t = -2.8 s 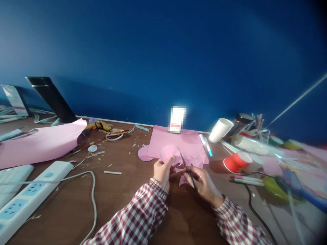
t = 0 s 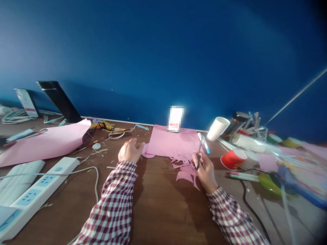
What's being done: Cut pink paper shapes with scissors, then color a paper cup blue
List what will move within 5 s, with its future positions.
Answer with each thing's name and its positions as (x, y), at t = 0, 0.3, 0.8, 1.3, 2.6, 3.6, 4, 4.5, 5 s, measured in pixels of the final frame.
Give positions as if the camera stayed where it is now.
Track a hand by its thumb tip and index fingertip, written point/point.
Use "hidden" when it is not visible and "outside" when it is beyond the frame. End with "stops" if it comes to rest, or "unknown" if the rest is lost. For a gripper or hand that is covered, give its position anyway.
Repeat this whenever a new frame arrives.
black-handled scissors: (199, 156) (206, 153) (213, 154) (212, 154) (198, 154) (198, 156) (197, 156) (195, 157) (198, 157)
pink paper square: hidden hidden hidden hidden (164, 141) (173, 148) (178, 152) (177, 153) (180, 154)
left hand: (144, 142)/(138, 140) (178, 147)/(176, 144) (192, 155)/(188, 154) (195, 160)/(186, 150) (164, 145)/(162, 145) (174, 153)/(171, 155) (177, 156)/(176, 154) (174, 155)/(172, 156) (178, 157)/(177, 160)
right hand: (193, 157)/(193, 153) (202, 152)/(201, 150) (210, 151)/(207, 149) (210, 151)/(205, 151) (197, 156)/(197, 149) (190, 157)/(190, 151) (189, 159)/(189, 153) (187, 162)/(188, 155) (188, 159)/(191, 153)

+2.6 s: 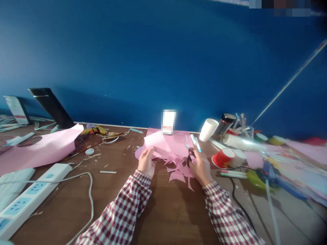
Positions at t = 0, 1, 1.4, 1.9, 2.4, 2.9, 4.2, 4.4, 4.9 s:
black-handled scissors: (190, 154) (189, 156) (188, 157) (186, 158) (189, 158) (182, 160) (175, 165) stops
pink paper square: (157, 144) (166, 149) (170, 153) (169, 154) (172, 155) (169, 153) (162, 151) stops
left hand: (156, 147)/(155, 147) (166, 155)/(164, 157) (169, 158)/(168, 155) (167, 157)/(165, 158) (170, 159)/(170, 161) (165, 154)/(162, 158) (160, 152)/(160, 154) (160, 151)/(159, 156) (163, 152)/(161, 157)
right hand: (188, 157)/(188, 150) (181, 158)/(182, 152) (180, 160)/(181, 154) (178, 162)/(180, 156) (180, 160)/(183, 154) (177, 161)/(178, 155) (172, 170)/(172, 171) stops

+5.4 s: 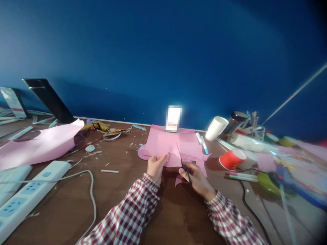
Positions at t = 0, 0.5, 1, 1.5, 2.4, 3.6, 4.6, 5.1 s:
left hand: (171, 152)/(168, 157) (171, 152)/(168, 157) (170, 152)/(167, 157) (171, 153)/(168, 157) (171, 153)/(168, 158) (175, 156)/(174, 161) (175, 156)/(174, 160) (174, 155)/(173, 159)

